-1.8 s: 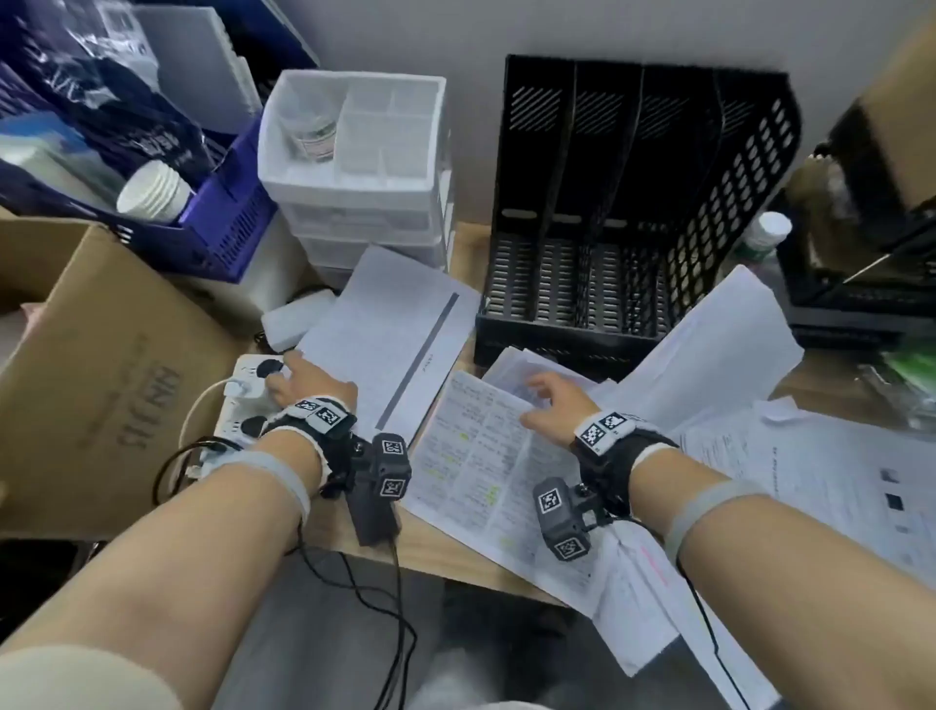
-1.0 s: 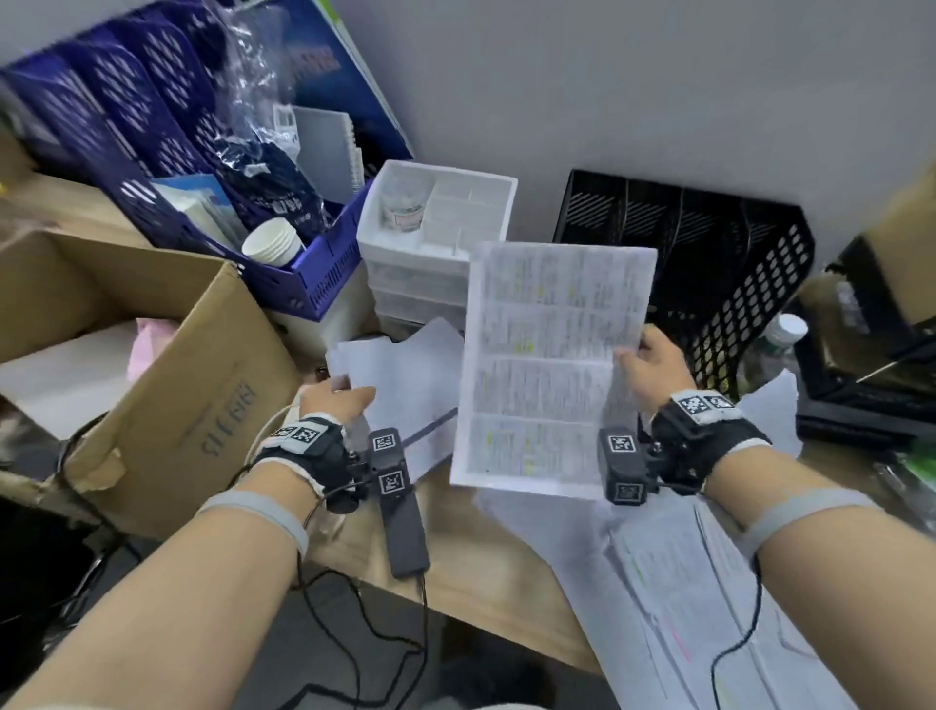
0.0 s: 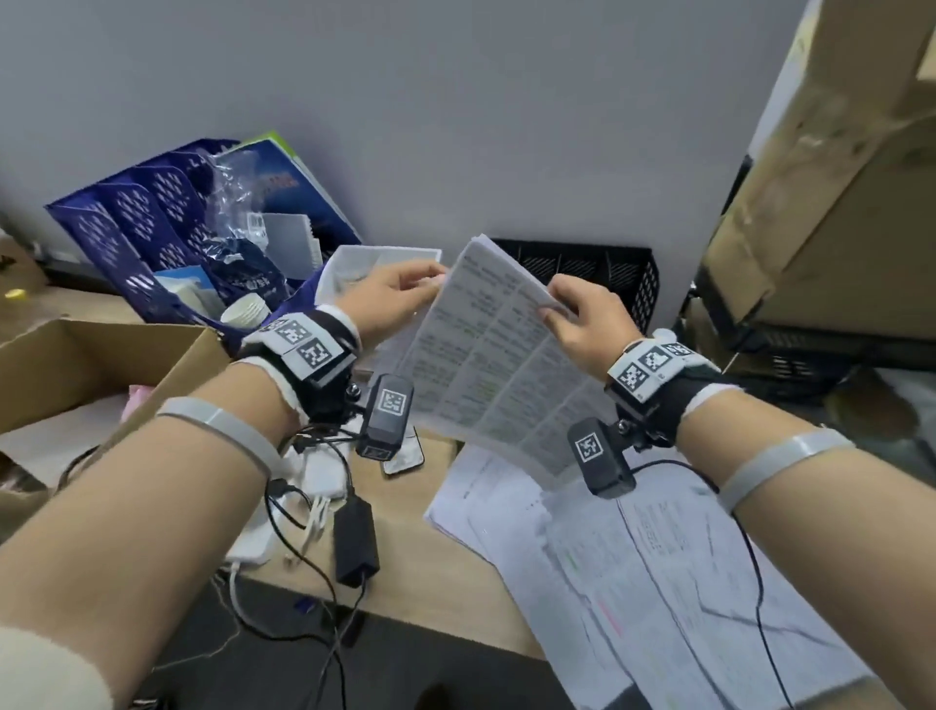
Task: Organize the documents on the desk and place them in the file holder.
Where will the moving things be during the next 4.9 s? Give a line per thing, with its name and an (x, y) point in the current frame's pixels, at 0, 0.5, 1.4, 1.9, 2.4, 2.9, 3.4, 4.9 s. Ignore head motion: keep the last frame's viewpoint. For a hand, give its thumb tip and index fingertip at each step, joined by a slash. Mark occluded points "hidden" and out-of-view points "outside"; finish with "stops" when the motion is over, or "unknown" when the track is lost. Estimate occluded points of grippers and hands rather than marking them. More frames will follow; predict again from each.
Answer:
stack of highlighted notes: (490, 359) (633, 385) (606, 428) (599, 429) (588, 429) (581, 458) (547, 487) (572, 457)
left hand: (448, 281)/(464, 288) (539, 430)/(535, 454) (570, 422)/(568, 415) (566, 424)/(557, 415) (554, 426)/(548, 415) (551, 445)/(562, 441) (538, 475)/(546, 470) (528, 446)/(546, 437)
right hand: (546, 312)/(558, 318) (691, 422)/(698, 415) outside/(761, 662) (767, 701)/outside (714, 661)/(698, 665) (664, 494)/(663, 482) (562, 445)/(571, 438) (663, 477)/(671, 447)

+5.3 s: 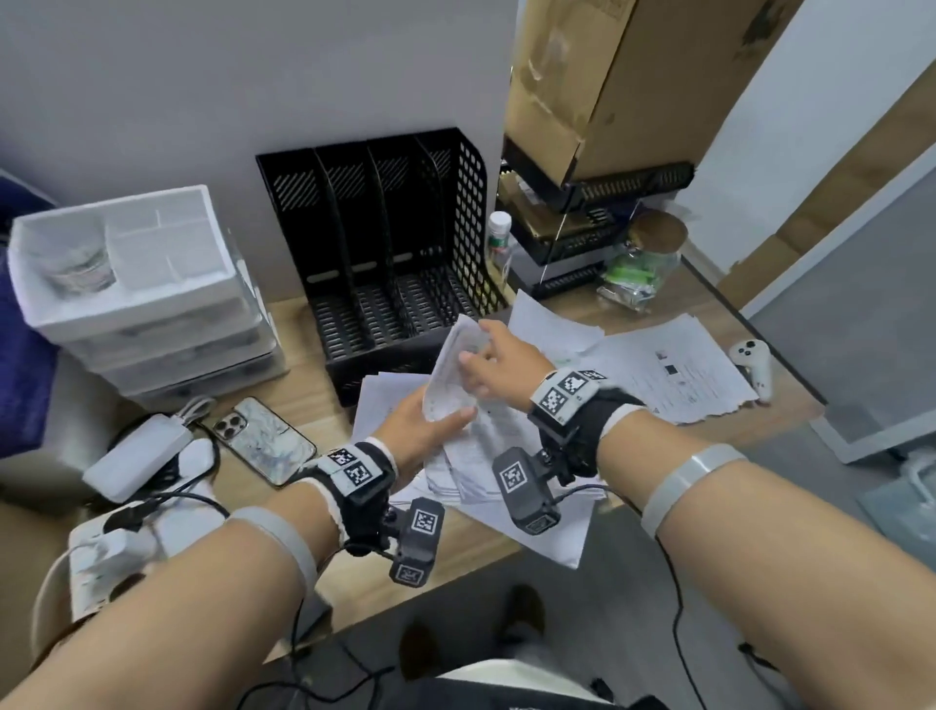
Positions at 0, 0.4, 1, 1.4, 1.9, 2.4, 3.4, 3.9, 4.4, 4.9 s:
stack of highlighted notes: (456, 381) (476, 375) (444, 412) (434, 415) (424, 386) (356, 297) (336, 216) (334, 199) (325, 242) (333, 277)
left hand: (468, 402)/(475, 386) (402, 390)/(406, 373) (370, 425)/(363, 409) (375, 424)/(364, 407) (347, 396)/(352, 393) (311, 382)/(315, 381) (358, 387)/(293, 294) (360, 343)/(300, 270) (355, 325)/(315, 273) (334, 356)/(331, 347)
right hand: (466, 354)/(483, 319) (560, 382)/(601, 349) (517, 418)/(518, 402) (510, 428)/(510, 411) (487, 395)/(494, 385) (416, 248)/(432, 246) (330, 236)/(338, 225) (328, 209)/(336, 203) (338, 279)/(343, 288) (356, 338)/(361, 336)

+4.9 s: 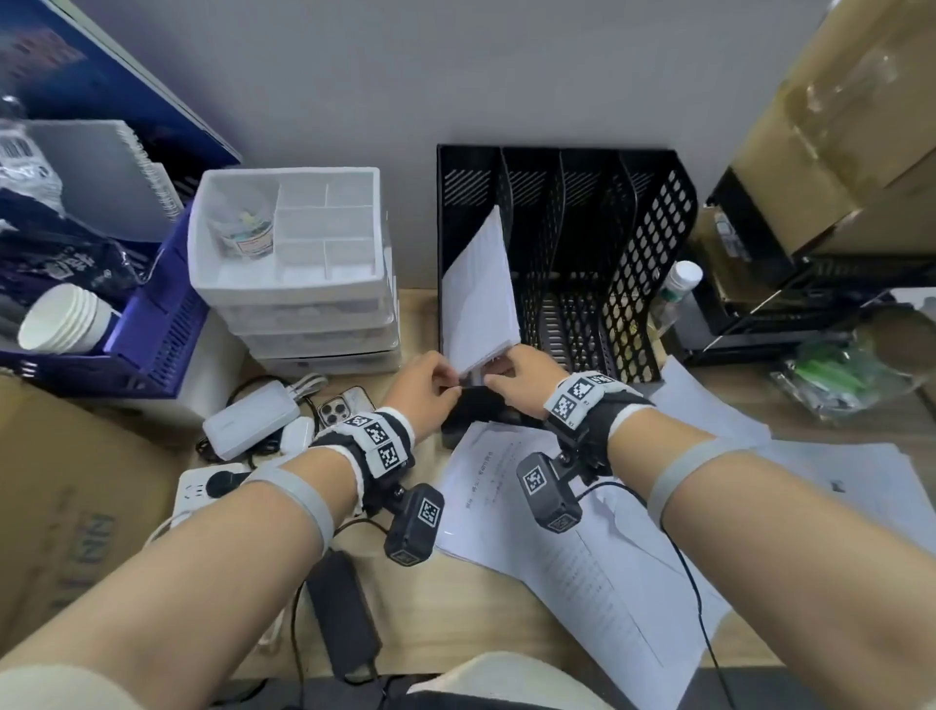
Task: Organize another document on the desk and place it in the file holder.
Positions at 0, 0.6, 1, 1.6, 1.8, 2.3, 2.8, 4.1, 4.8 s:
stack of contract papers: (480, 490) (492, 495) (487, 512) (434, 517) (421, 500) (386, 499) (411, 489) (419, 484) (432, 460)
stack of printed text pages: (614, 586) (560, 535) (574, 534) (542, 538) (537, 538) (526, 530) (503, 567) (473, 607) (448, 599)
left hand: (456, 388)/(456, 378) (464, 495)/(457, 480) (451, 516)/(457, 503) (393, 501)/(401, 494) (355, 477)/(368, 467) (304, 468)/(321, 467) (422, 538)/(392, 497) (412, 540)/(393, 525) (381, 517)/(375, 511)
right hand: (486, 379)/(489, 373) (560, 627)/(570, 543) (598, 628)/(578, 565) (525, 600)/(531, 586) (545, 593)/(514, 554) (511, 584)/(477, 516) (490, 617)/(415, 593) (511, 591)/(504, 501) (514, 517)/(540, 454)

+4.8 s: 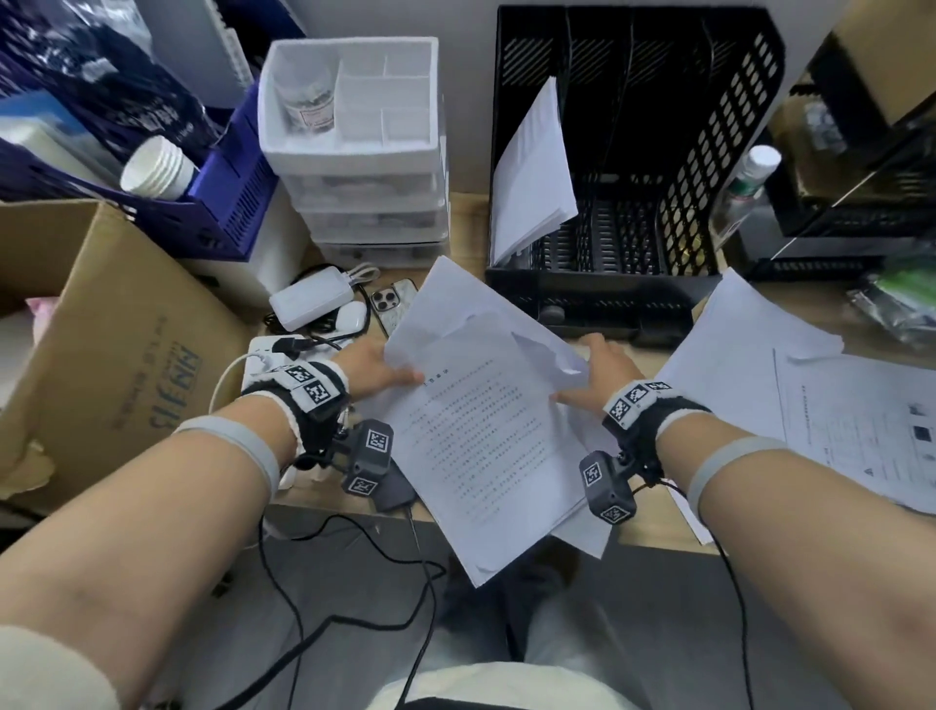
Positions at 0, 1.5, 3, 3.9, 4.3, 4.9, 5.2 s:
stack of contract papers: (475, 325) (592, 94) (655, 355) (688, 328) (675, 311) (624, 273) (617, 277)
stack of printed text pages: (483, 447) (501, 471) stops
left hand: (425, 374)/(419, 373) (504, 218)/(496, 214) (607, 346)/(605, 331) (628, 312)/(634, 318) (628, 305)/(620, 316) (577, 292)/(576, 298) (569, 298)/(569, 299)
right hand: (551, 397)/(582, 345) (670, 182)/(667, 181) (692, 412)/(700, 417) (739, 395)/(749, 385) (747, 411)/(747, 385) (642, 416)/(725, 409) (684, 425)/(723, 410)

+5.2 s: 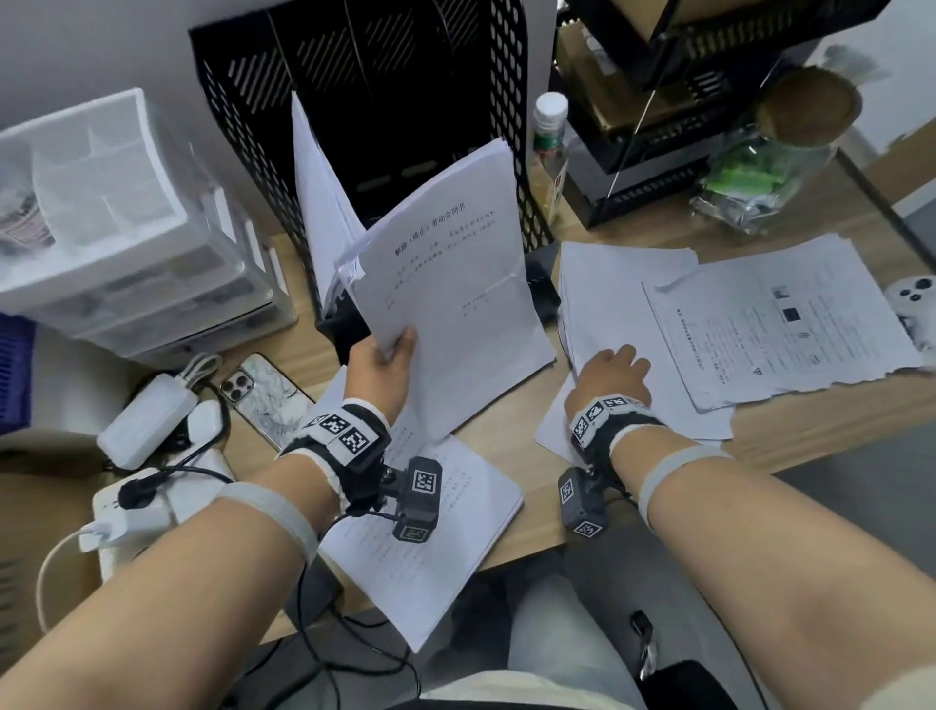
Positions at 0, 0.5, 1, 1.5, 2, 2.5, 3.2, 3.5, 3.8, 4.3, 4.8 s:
stack of contract papers: (450, 285) (455, 280) (451, 323) (495, 334) (614, 358) (598, 264) (555, 277) (495, 162) (447, 55) (386, 41) (352, 16)
left hand: (408, 328)/(413, 325) (412, 317)/(414, 317) (411, 347)/(411, 347) (450, 348)/(460, 343) (544, 360)/(549, 337) (519, 284)/(519, 249) (511, 271)/(515, 275) (470, 187)/(495, 198) (471, 174)/(449, 118) (466, 222)/(356, 110) (396, 197)/(342, 136)
right hand: (581, 396)/(612, 366) (730, 284)/(728, 283) (672, 466)/(699, 484) (709, 484)/(692, 464) (696, 458)/(685, 425) (680, 323)/(685, 283) (626, 323)/(638, 322) (512, 237)/(552, 153) (398, 116)/outside (409, 12)/outside (356, 42)/(360, 34)

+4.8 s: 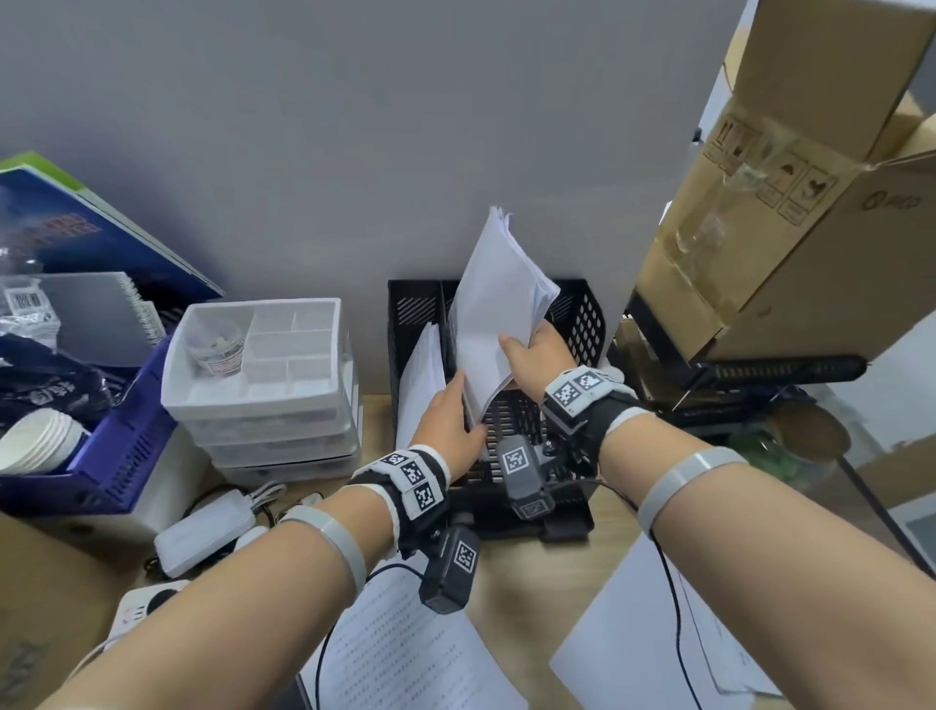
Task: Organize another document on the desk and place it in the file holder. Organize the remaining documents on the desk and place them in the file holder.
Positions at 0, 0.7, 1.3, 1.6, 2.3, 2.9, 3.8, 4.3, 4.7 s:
stack of contract papers: (497, 307) (480, 391) (484, 397) stops
stack of printed text pages: (409, 651) (409, 651) (405, 686) (480, 627) (541, 592) (555, 521) (649, 587) (664, 530) (714, 477)
left hand: (493, 422)/(466, 369) (458, 451)/(465, 473) (330, 629)/(307, 584) (416, 608)/(387, 587) (477, 541)/(491, 545) (508, 474)/(517, 480) (566, 500)/(590, 497) (616, 518)/(619, 500) (622, 457)/(635, 428)
right hand: (505, 337)/(505, 327) (480, 490)/(476, 496) (455, 639)/(441, 634) (539, 604)/(521, 586) outside/(662, 709) (866, 653)/(827, 602) (738, 662)/(770, 618) (625, 651)/(638, 680) (732, 503)/(780, 468)

